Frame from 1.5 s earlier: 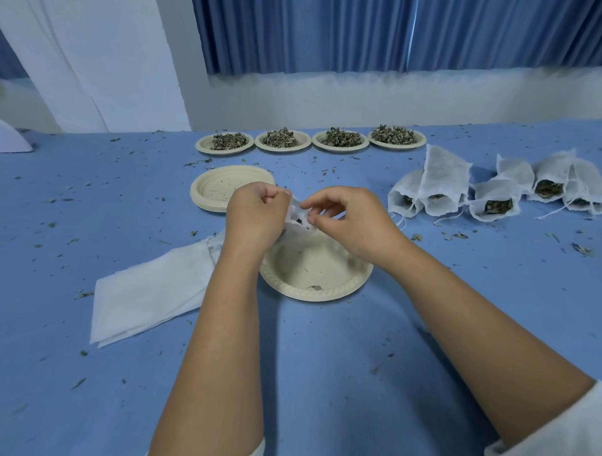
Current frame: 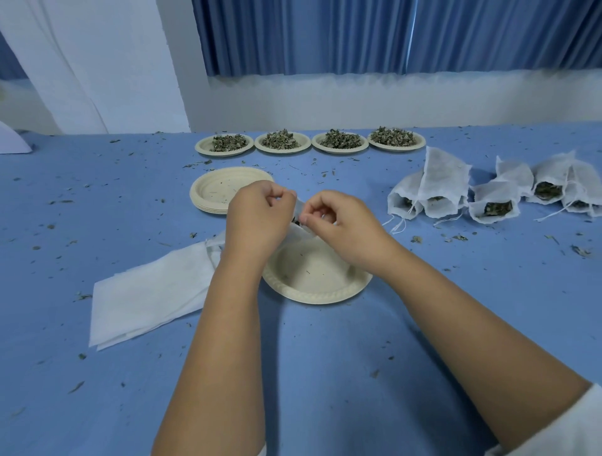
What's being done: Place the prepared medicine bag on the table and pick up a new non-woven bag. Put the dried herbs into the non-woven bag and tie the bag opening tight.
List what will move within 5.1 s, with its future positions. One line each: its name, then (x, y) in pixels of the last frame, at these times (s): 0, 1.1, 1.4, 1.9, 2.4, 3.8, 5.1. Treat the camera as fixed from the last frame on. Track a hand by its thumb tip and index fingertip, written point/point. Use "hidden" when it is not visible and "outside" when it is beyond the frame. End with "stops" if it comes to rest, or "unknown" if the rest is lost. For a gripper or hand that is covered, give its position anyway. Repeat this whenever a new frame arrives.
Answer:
white non-woven herb bag: (295, 224) (313, 234) (318, 238) (323, 230) (335, 211) (431, 152) (415, 179)
left hand: (288, 190)/(295, 198) (321, 192)/(328, 198) (328, 200)/(335, 206) (330, 199)/(336, 206) (346, 206)/(332, 199) (429, 204)/(436, 181) (411, 210)/(403, 201)
right hand: (298, 217)/(301, 220) (314, 235)/(308, 231) (318, 230)/(319, 236) (318, 238)/(321, 233) (335, 210)/(336, 203) (452, 179)/(436, 160) (423, 192)/(423, 176)

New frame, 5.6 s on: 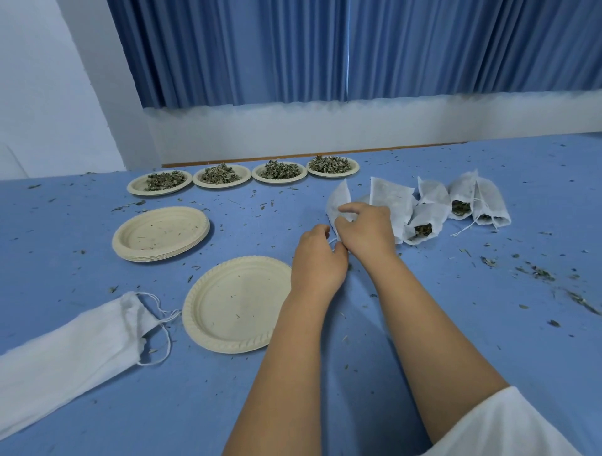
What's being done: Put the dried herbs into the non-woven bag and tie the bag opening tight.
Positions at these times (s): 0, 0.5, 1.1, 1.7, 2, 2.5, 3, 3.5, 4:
white non-woven herb bag: (340, 204) (304, 221) stops
empty paper plate: (243, 304) (237, 302) (234, 250) (156, 225) (152, 229) stops
paper plate of dried herbs: (279, 172) (279, 172) (279, 172) (279, 172) (279, 172) (276, 171) (277, 171) (269, 192) (241, 243)
left hand: (336, 241)/(330, 233) (284, 248)/(285, 231) (213, 219)/(220, 204) (179, 240)/(159, 228) (179, 232)/(153, 223) (237, 216)/(235, 203) (238, 218)/(236, 207) (229, 225)/(232, 214) (226, 268)/(225, 255)
right hand: (342, 215)/(342, 202) (299, 252)/(308, 256) (277, 239)/(273, 248) (205, 218)/(211, 226) (212, 201)/(217, 221) (264, 197)/(275, 193) (271, 191)/(278, 189) (259, 209)/(259, 206) (242, 258)/(237, 262)

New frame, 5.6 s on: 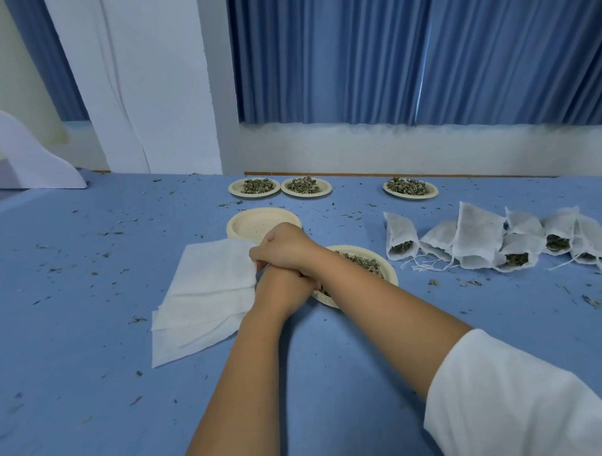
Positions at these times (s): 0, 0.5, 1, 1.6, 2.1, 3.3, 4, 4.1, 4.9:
white non-woven drawstring bag: (218, 266) (234, 264) (308, 211) (321, 227) (307, 233) (321, 215) (300, 216) (301, 218) (309, 239)
right hand: (257, 254)/(259, 266) (266, 253)/(267, 258) (309, 208)/(315, 216) (327, 219)/(316, 230) (327, 235)/(318, 227) (333, 231)/(342, 232) (319, 227)/(311, 228) (319, 214)/(314, 226) (315, 248)/(319, 259)

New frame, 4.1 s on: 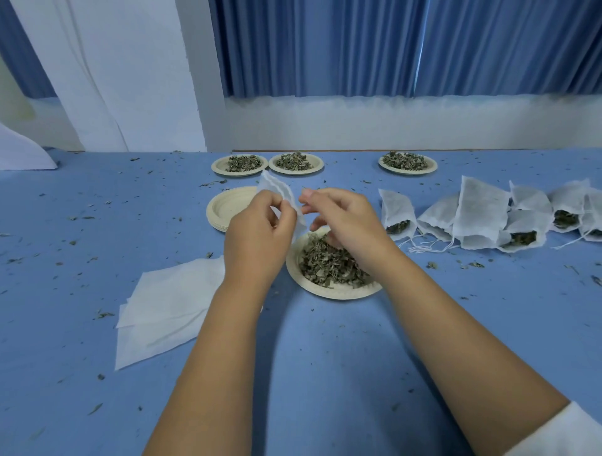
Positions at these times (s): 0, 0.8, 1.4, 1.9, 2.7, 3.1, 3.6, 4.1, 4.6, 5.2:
white non-woven drawstring bag: (284, 197) (295, 221) (304, 237) (306, 234) (263, 223) (260, 225) (291, 214) (297, 220) (270, 225) (319, 235)
clump of dried herbs: hidden hidden (330, 254) (337, 217) (333, 240) (323, 238) (327, 227) (320, 224) (321, 230) (323, 237)
left hand: (286, 202)/(286, 215) (281, 212)/(280, 219) (295, 235)/(298, 242) (296, 227)/(297, 237) (314, 223)/(325, 234) (312, 222)/(322, 229) (314, 216)/(322, 219) (305, 222)/(314, 235) (311, 225)/(325, 228) (308, 219)/(322, 221)
right hand: (303, 192)/(297, 207) (300, 231)/(305, 244) (324, 266)/(324, 248) (332, 218)/(341, 205) (330, 242)/(322, 231) (323, 240)/(317, 230) (317, 229)/(321, 227) (316, 226)/(316, 222) (319, 232)/(317, 229) (313, 231)/(317, 229)

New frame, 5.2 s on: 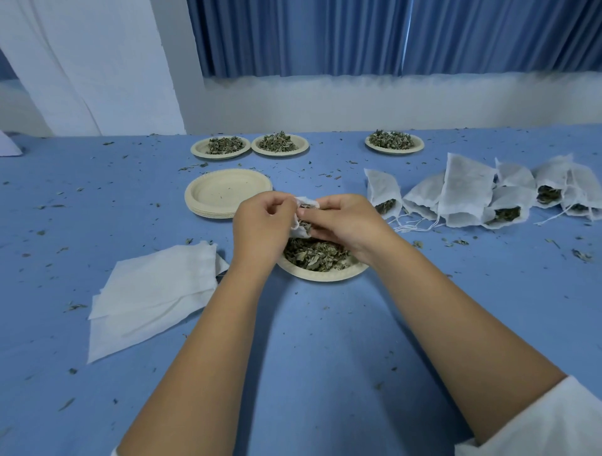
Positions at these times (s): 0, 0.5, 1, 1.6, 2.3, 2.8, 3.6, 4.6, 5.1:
white non-woven drawstring bag: (301, 216) (305, 214) (285, 206) (288, 210) (296, 215) (238, 231) (237, 237) (245, 217) (231, 231)
clump of dried herbs: (306, 218) (305, 210) (280, 201) (283, 206) hidden hidden hidden hidden hidden
clump of dried herbs: hidden hidden hidden (323, 228) (319, 190) (319, 218) (313, 216) (309, 214) (304, 210)
left hand: (289, 200)/(303, 201) (292, 196)/(301, 199) (267, 191)/(276, 196) (269, 194)/(280, 200) (282, 198)/(292, 213) (300, 208)/(316, 209) (296, 203)/(308, 206) (291, 204)/(303, 209) (295, 200)/(307, 202)
right hand: (295, 212)/(300, 211) (302, 218)/(306, 218) (319, 219)/(311, 213) (319, 236)/(319, 215) (321, 191)/(325, 176) (315, 224)/(307, 216) (303, 218)/(309, 224) (314, 210)/(317, 206) (306, 215)/(309, 207)

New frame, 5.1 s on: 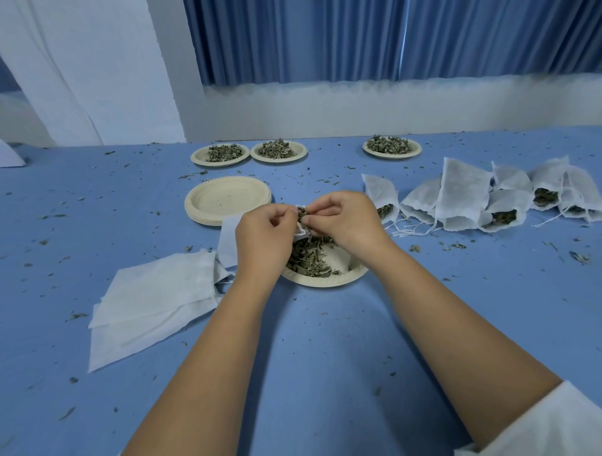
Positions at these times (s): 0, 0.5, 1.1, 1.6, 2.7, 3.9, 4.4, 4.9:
white non-woven drawstring bag: (229, 239) (299, 221) (307, 223) (306, 222) (295, 218) (285, 218) (281, 218) (294, 229)
clump of dried herbs: hidden hidden hidden hidden hidden (311, 246) (313, 229) (306, 207)
left hand: (293, 207)/(304, 209) (293, 207)/(305, 211) (298, 207)/(307, 214) (291, 206)/(300, 211) (281, 205)/(290, 208) (267, 203)/(276, 208) (261, 203)/(273, 207) (281, 207)/(292, 213)
right hand: (304, 221)/(307, 214) (301, 211)/(312, 204) (304, 219)/(311, 222) (311, 208)/(315, 213) (295, 223)/(301, 238) (303, 254)/(297, 236) (306, 227)/(314, 218) (306, 203)/(314, 192)

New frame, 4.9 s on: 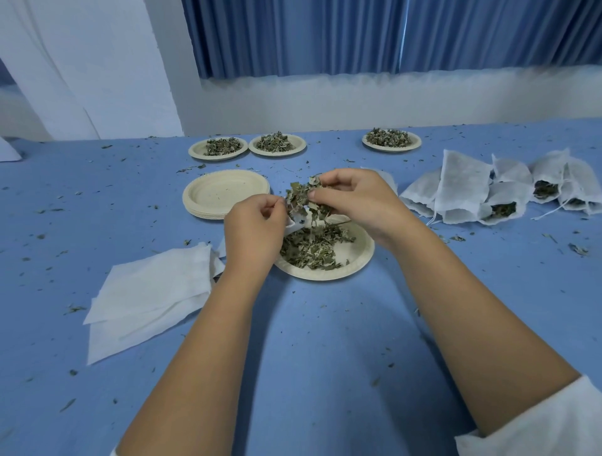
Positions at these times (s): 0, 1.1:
white non-woven drawstring bag: (293, 222) (228, 232)
clump of dried herbs: (305, 199) (305, 223)
left hand: (279, 199)/(290, 206) (293, 208)/(306, 212)
right hand: (305, 196)/(313, 185) (300, 220)/(300, 213)

